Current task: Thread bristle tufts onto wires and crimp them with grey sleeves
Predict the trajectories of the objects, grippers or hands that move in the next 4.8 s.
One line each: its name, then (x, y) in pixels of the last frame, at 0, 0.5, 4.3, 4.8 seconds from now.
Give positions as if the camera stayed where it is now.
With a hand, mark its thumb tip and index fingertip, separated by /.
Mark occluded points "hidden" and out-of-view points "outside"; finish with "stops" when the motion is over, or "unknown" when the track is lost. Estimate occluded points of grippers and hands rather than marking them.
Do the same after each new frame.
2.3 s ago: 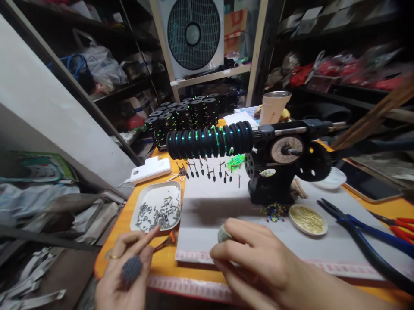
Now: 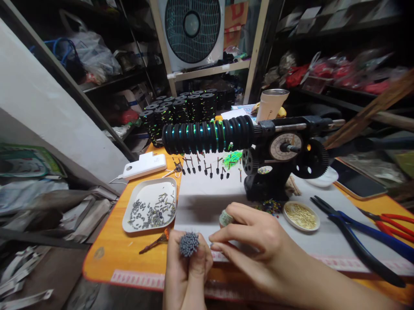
grey bristle tuft bundle: (189, 244) (190, 241) (144, 278) (162, 247)
orange bristle tuft bundle: (160, 239) (160, 239) (160, 239) (184, 229)
pale green tuft bundle: (225, 219) (226, 218) (211, 242) (227, 210)
left hand: (205, 241)/(198, 247) (208, 237)/(197, 245) (158, 254)/(165, 245) (187, 229)/(187, 238)
right hand: (219, 239)/(215, 251) (219, 237)/(214, 249) (212, 266)/(204, 266) (218, 232)/(210, 238)

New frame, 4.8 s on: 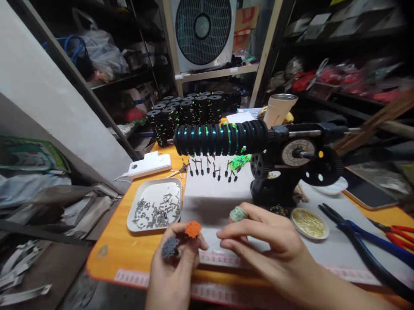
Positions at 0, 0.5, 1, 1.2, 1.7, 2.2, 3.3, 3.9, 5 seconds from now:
grey bristle tuft bundle: (170, 248) (196, 255) (169, 262) (170, 262) (188, 265) (133, 267) (217, 219) (198, 233) (184, 261)
orange bristle tuft bundle: (192, 231) (208, 237) (181, 243) (182, 244) (198, 245) (151, 248) (163, 244) stops
pale green tuft bundle: (237, 214) (240, 210) (239, 207) (239, 209) (237, 219) (242, 217) (247, 200) (244, 207) (236, 223)
left hand: (195, 231)/(194, 241) (223, 232)/(219, 237) (199, 238)/(201, 256) (200, 238)/(201, 255) (214, 237)/(212, 253) (154, 250)/(155, 246) (224, 222)/(235, 234) (211, 229)/(211, 238) (197, 249)/(205, 255)
right hand: (228, 236)/(220, 241) (230, 232)/(229, 239) (233, 228)/(225, 236) (233, 231)/(224, 240) (232, 244)/(225, 251) (243, 237)/(237, 247) (231, 218)/(225, 222) (233, 227)/(226, 233) (236, 248)/(229, 257)

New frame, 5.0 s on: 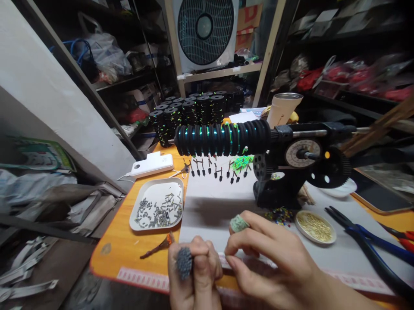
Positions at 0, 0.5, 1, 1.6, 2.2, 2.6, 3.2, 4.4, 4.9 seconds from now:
grey bristle tuft bundle: (184, 262) (77, 282) hidden hidden (181, 237) (183, 242) (183, 242) (187, 262) (157, 265)
pale green tuft bundle: (238, 225) (261, 215) (242, 230) (249, 213) (252, 217) (255, 215) (254, 214) (259, 247) (238, 234)
small grey sleeve: hidden hidden hidden (172, 192) (224, 234) (225, 232) (226, 232) hidden hidden
left hand: (198, 251)/(206, 257) (121, 250)/(137, 280) (151, 194)/(166, 193) (182, 195)/(180, 196) (220, 230)/(211, 231) (232, 236)/(217, 237) (233, 234)/(219, 237) (229, 245)/(228, 242) unknown
right hand: (238, 251)/(231, 260) (251, 243)/(242, 253) (234, 252)/(224, 265) (237, 234)/(233, 244) (243, 247)/(251, 261) (245, 246)/(254, 259) (244, 245)/(251, 258) (252, 275)/(247, 274) (261, 272)/(222, 240)

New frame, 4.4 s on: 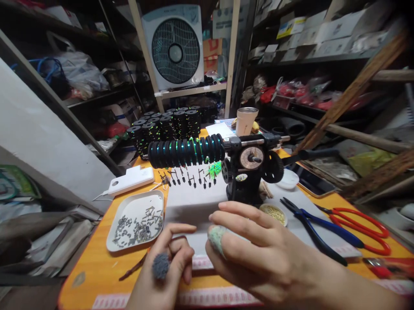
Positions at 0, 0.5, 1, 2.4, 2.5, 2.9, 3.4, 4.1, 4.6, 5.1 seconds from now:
grey bristle tuft bundle: (160, 266) (134, 279) (114, 288) (193, 243) (188, 244) (165, 250) (160, 257) (153, 272) (168, 229) (170, 255)
orange bristle tuft bundle: (136, 267) (136, 267) (136, 267) (136, 267) (136, 267) (136, 267) (136, 267) (136, 267) (136, 267) (188, 231)
pale green tuft bundle: (217, 239) (198, 230) (202, 236) (210, 212) (210, 213) (212, 214) (208, 221) (209, 225) (214, 214) (216, 209)
right hand: (210, 261)/(209, 263) (212, 255)/(187, 238) (202, 256)/(196, 272) (200, 232)/(196, 237) (201, 235)/(198, 241) (201, 234)/(196, 241) (202, 241)/(194, 251) (207, 249)/(202, 258) (208, 239)/(204, 248) (205, 230)/(199, 232)

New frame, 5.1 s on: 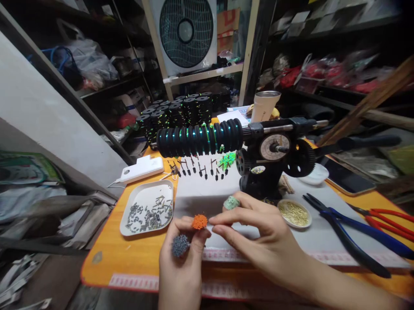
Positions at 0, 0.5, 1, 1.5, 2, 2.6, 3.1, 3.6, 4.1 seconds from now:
grey bristle tuft bundle: (180, 246) (185, 248) (168, 259) (172, 260) (170, 271) (146, 249) (201, 234) (191, 232) (183, 234)
orange bristle tuft bundle: (199, 223) (195, 229) (180, 236) (183, 237) (180, 240) (163, 233) stops
pale green tuft bundle: (230, 203) (230, 204) (226, 210) (227, 211) (224, 212) (230, 211) (226, 208) (228, 208) (224, 213)
left hand: (203, 224)/(200, 234) (204, 225)/(200, 227) (191, 230)/(194, 245) (196, 230)/(197, 242) (181, 231)/(180, 238) (154, 240)/(148, 227) (212, 232)/(217, 230) (202, 230)/(206, 244) (195, 236)/(198, 246)
right hand: (218, 225)/(211, 227) (220, 226)/(217, 234) (219, 229)/(209, 236) (221, 229)/(209, 237) (223, 234)/(218, 242) (219, 233)/(213, 240) (215, 228)/(208, 234) (219, 231)/(215, 239) (218, 234)/(210, 241)

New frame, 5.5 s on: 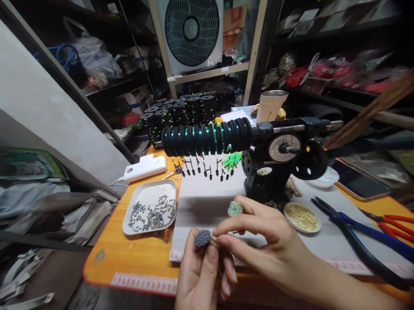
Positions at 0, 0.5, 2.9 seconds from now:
grey bristle tuft bundle: (202, 238) (210, 243) hidden
pale green tuft bundle: (235, 208) (237, 211) (256, 206)
right hand: (223, 234)/(217, 239) (225, 235)/(224, 245) (242, 230)/(228, 234)

